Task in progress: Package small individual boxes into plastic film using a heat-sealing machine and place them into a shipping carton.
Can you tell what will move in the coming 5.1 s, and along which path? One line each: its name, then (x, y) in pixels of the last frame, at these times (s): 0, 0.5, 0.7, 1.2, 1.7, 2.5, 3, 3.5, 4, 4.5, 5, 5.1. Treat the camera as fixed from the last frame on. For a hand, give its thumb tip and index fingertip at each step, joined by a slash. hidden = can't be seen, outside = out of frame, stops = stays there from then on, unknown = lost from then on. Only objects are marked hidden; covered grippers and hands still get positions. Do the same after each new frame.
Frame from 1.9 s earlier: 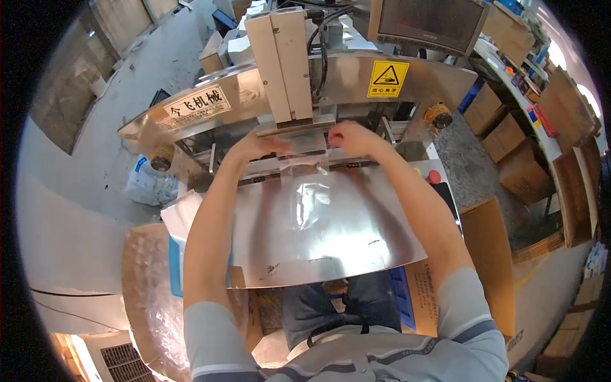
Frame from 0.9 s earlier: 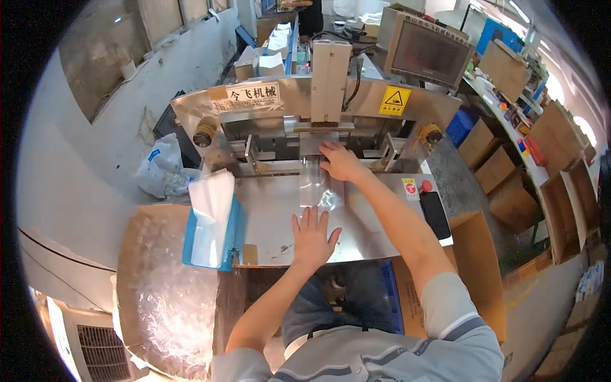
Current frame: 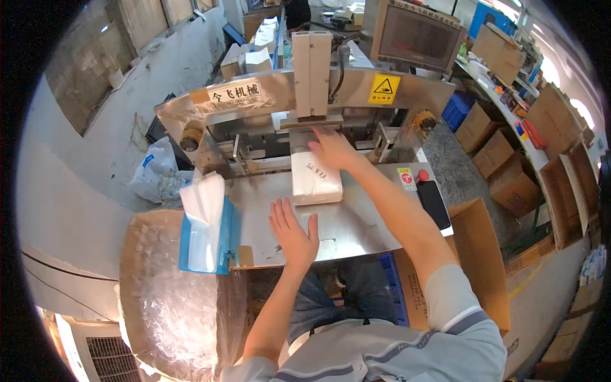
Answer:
small white box pack: (316, 178) (316, 178) (315, 175) (326, 197) (371, 231) (487, 291) (442, 335) (418, 336) (427, 322) hidden hidden hidden
right hand: (314, 144)/(320, 128) (343, 187)/(349, 172) (338, 188)/(344, 175) (343, 199)/(352, 179) (380, 247)/(375, 195) (484, 299)/(498, 282) (444, 335)/(440, 335) (412, 348)/(410, 346) (417, 297)/(417, 294) (442, 261)/(448, 250) (446, 260)/(451, 246) (447, 256)/(450, 242)

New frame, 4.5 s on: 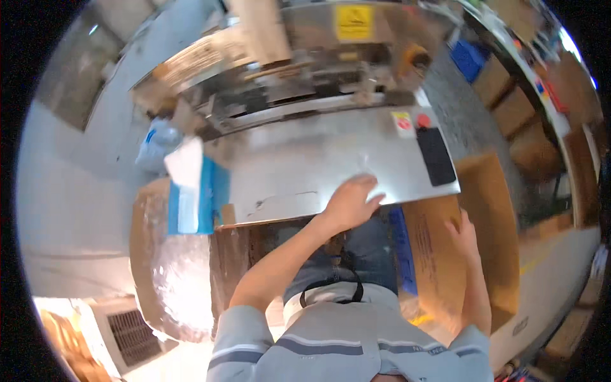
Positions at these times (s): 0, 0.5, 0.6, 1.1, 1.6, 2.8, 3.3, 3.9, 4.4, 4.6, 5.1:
clear plastic bag: hidden hidden hidden (194, 169) (207, 171) (329, 228) (308, 168) (293, 130) stops
left hand: (382, 197)/(375, 187) (150, 233)/(151, 234) (152, 233)/(153, 233) (182, 163)/(176, 164) (227, 178)/(229, 170) (313, 234)/(313, 229) (288, 142)/(286, 146) (281, 93)/(267, 81) (323, 177)/(304, 157) (322, 176)/(304, 158) (318, 181)/(301, 163)
right hand: (450, 222)/(458, 210) (455, 222)/(461, 206) (456, 217)/(461, 201) (463, 211)/(468, 193) (377, 197)/(382, 161) (354, 232)/(356, 229) (335, 132)/(337, 133) (308, 114)/(307, 89) (301, 109)/(305, 90) (303, 107)/(306, 90) (296, 101)/(303, 84)

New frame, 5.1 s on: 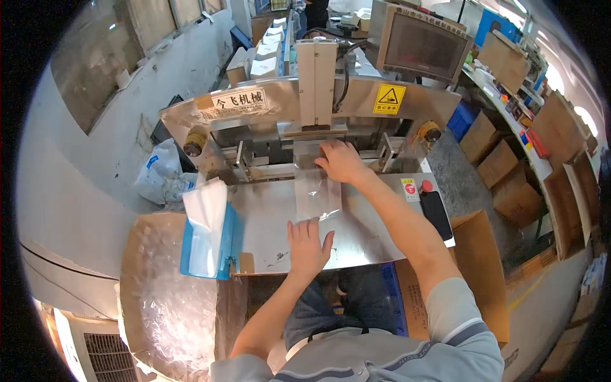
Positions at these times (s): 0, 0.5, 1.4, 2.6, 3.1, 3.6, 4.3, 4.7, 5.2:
small white box pack: hidden (319, 186) (315, 186) (443, 245) (477, 306) (444, 330) (433, 330) hidden hidden
left hand: (335, 237)/(321, 220) (325, 227)/(297, 208) (303, 188)/(290, 185) (346, 181)/(333, 181) (348, 190)/(341, 179) (364, 212)/(356, 196) (359, 210)/(353, 194) (371, 219)/(369, 210) (157, 241)/(180, 236)
right hand: (320, 161)/(326, 146) (321, 154)/(329, 137) (332, 187)/(336, 176) (454, 251)/(460, 223) (476, 312)/(485, 293) (450, 336)/(451, 334) (415, 334)/(415, 329) (455, 261)/(451, 250) (447, 261)/(457, 244)

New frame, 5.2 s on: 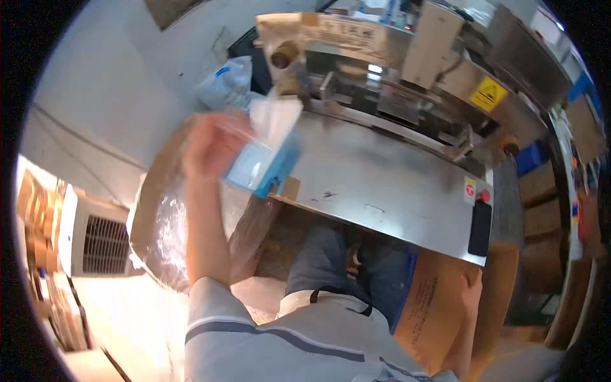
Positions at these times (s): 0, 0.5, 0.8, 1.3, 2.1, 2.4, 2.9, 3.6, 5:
clear plastic bag: hidden hidden (264, 125) (332, 168) (381, 254) (376, 254) (369, 274) (387, 142) (388, 142)
left hand: (211, 128)/(239, 131) (217, 129)/(216, 128) (256, 115)/(249, 116) (367, 194)/(374, 188) (379, 254)/(394, 242) (367, 258)/(369, 256) (338, 274)/(336, 274) (388, 112)/(380, 114) (381, 200)/(373, 173)
right hand: (466, 276)/(481, 265) (469, 270)/(483, 258) (482, 272)/(498, 260) (414, 234)/(444, 201) (385, 254)/(389, 249) (385, 271)/(388, 269) (390, 298)/(390, 297) (421, 128)/(420, 128) (402, 122)/(408, 109)

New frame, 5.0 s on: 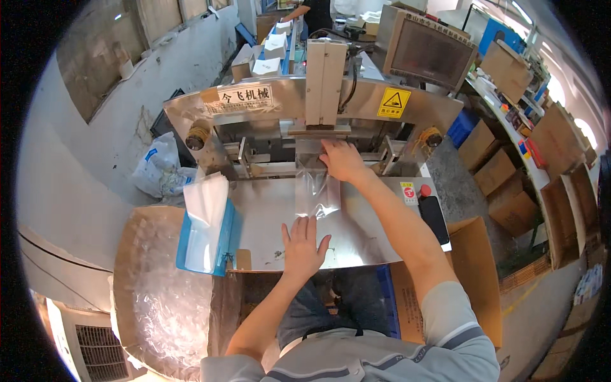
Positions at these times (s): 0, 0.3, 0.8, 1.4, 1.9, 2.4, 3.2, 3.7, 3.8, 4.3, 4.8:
small white box pack: hidden hidden (318, 185) (324, 183) (349, 239) (470, 250) (412, 258) (425, 254) (431, 253) stops
left hand: (329, 238)/(313, 218) (321, 231)/(292, 210) (318, 232)/(290, 212) (312, 185)/(290, 181) (298, 189)/(301, 191) (290, 160)/(290, 159) (370, 246)/(375, 241) (373, 246)/(379, 241) (376, 245)/(381, 241) (329, 233)/(330, 223) (189, 214)/(186, 210)
right hand: (325, 158)/(327, 143) (321, 152)/(327, 139) (347, 180)/(352, 165) (340, 182)/(348, 179) (365, 230)/(371, 209) (478, 257)/(495, 244) (416, 265)/(421, 261) (419, 257)/(423, 251) (426, 245)/(426, 244) (436, 266)/(440, 258) (431, 266)/(439, 261)

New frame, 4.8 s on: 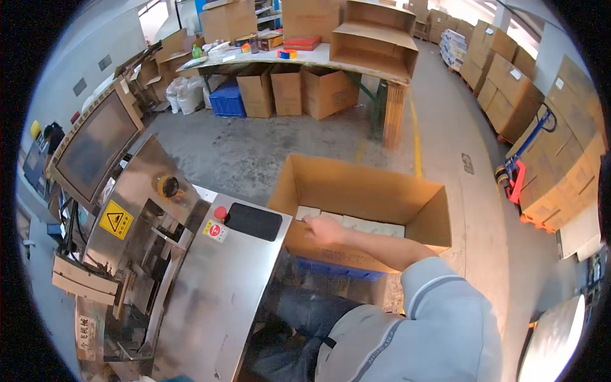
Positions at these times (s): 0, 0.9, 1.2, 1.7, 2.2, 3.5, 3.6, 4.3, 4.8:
clear plastic bag: hidden hidden hidden (254, 343) (265, 354) (222, 335) (205, 327) (179, 311) (176, 311)
left hand: outside outside outside/(179, 380) (245, 352)/(246, 355) (256, 350)/(263, 349) (203, 343)/(206, 345) (188, 336)/(193, 339) (160, 303)/(147, 298) (230, 323)/(209, 324)
right hand: (310, 235)/(311, 224) (311, 234)/(311, 221) (263, 282)/(251, 251) (253, 337)/(253, 329) (263, 346)/(262, 341) (222, 310)/(223, 306) (204, 301)/(206, 296) (168, 293)/(156, 279) (170, 293)/(155, 280)

